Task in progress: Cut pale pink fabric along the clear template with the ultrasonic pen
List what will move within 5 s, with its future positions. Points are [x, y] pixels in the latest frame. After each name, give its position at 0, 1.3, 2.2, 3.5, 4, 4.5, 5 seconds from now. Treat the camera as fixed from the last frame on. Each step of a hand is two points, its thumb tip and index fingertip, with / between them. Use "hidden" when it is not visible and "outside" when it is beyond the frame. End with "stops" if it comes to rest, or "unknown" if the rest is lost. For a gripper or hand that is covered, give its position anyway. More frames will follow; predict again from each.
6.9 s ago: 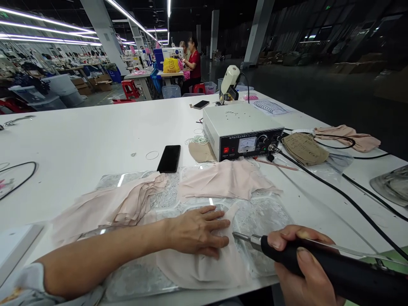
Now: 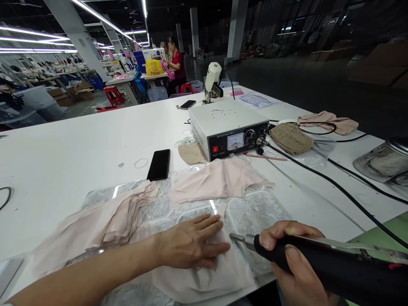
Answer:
black ultrasonic pen with metal tip: [319, 263] [298, 254] [294, 239] [353, 274] [344, 293] outside outside
pale pink fabric piece: [207, 276] [207, 276] [207, 276] [215, 272] [208, 267] [187, 287] [159, 301]
left hand: [218, 269]/[228, 246] [219, 272]/[228, 249] [219, 272]/[229, 249] [203, 263]/[201, 250] [198, 254]/[198, 256] [187, 262]/[189, 262] [161, 271]/[168, 263]
right hand: [286, 239]/[290, 236] [280, 237]/[286, 235] [271, 225]/[276, 223] [341, 257]/[354, 254] unknown

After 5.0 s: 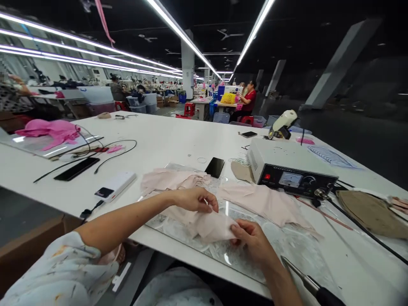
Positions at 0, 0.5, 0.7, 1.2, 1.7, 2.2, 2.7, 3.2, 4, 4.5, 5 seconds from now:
pale pink fabric piece: [212, 225] [205, 224] [205, 223] [193, 180] [166, 179] [178, 180] [175, 180] [173, 182] [189, 191] [178, 209] [179, 210]
left hand: [213, 215]/[216, 216] [207, 218]/[205, 217] [205, 220]/[201, 217] [189, 171]/[187, 172] [152, 175]/[156, 178] [161, 179]/[168, 177] [161, 190]/[163, 186] [172, 188]/[171, 182] [164, 186]/[171, 191] [155, 198]/[162, 204] [169, 228]/[183, 217]
right hand: [229, 224]/[230, 235] [237, 225]/[237, 232] [239, 222]/[241, 232] [229, 177]/[233, 179] [189, 183]/[186, 184] [214, 206]/[210, 204] [186, 193]/[185, 187] [182, 174]/[181, 177] [221, 204]/[219, 200] [207, 233]/[198, 233] [199, 241]/[189, 227]

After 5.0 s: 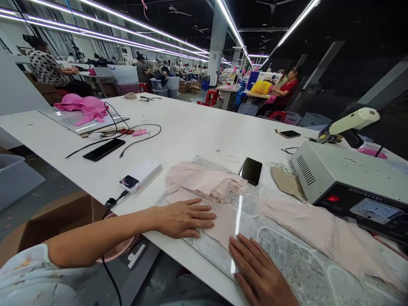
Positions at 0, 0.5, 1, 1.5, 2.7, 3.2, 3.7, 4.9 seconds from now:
pale pink fabric piece: [215, 221] [214, 219] [216, 206] [208, 178] [211, 174] stops
pale pink fabric piece: hidden hidden [216, 213] [208, 187] hidden hidden hidden hidden
pale pink fabric piece: [322, 233] [322, 233] [322, 233] [322, 233] [322, 233] [322, 233] [342, 235] [339, 230]
left hand: [202, 239]/[218, 229] [197, 218]/[199, 224] [193, 181]/[203, 183] [196, 163]/[199, 165] [210, 201]/[225, 187] [286, 224]/[289, 220] [296, 225]/[295, 219] [301, 218]/[295, 216]
right hand: [240, 267]/[228, 246] [245, 250]/[234, 248] [250, 200]/[245, 206] [229, 171]/[228, 172] [281, 249]/[269, 235] unknown

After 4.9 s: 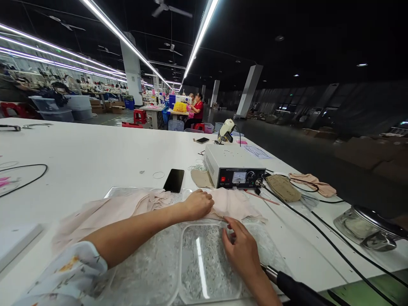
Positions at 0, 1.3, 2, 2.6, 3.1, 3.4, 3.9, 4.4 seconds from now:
pale pink fabric piece: [226, 204] [188, 258] [179, 246] [181, 243] [181, 243] [182, 242] [183, 240] [184, 239]
left hand: [210, 207]/[208, 208] [184, 264]/[192, 256] [209, 268]/[218, 272] [213, 275]/[219, 274] [214, 279]/[222, 278] [216, 277]/[220, 279] [216, 279]/[225, 275] [216, 278]/[225, 273]
right hand: [226, 228]/[222, 217] [232, 273]/[227, 269] [257, 293]/[250, 282] [244, 278]/[238, 268] [240, 284]/[233, 270] [240, 283]/[234, 271] [249, 292]/[243, 273] [247, 293]/[240, 275]

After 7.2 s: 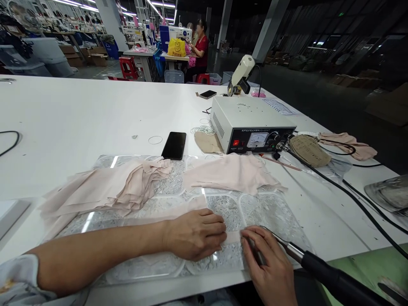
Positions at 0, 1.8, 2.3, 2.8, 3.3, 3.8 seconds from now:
black ultrasonic pen with metal tip: [337, 281] hidden [340, 270] [327, 254] [324, 251] [327, 254]

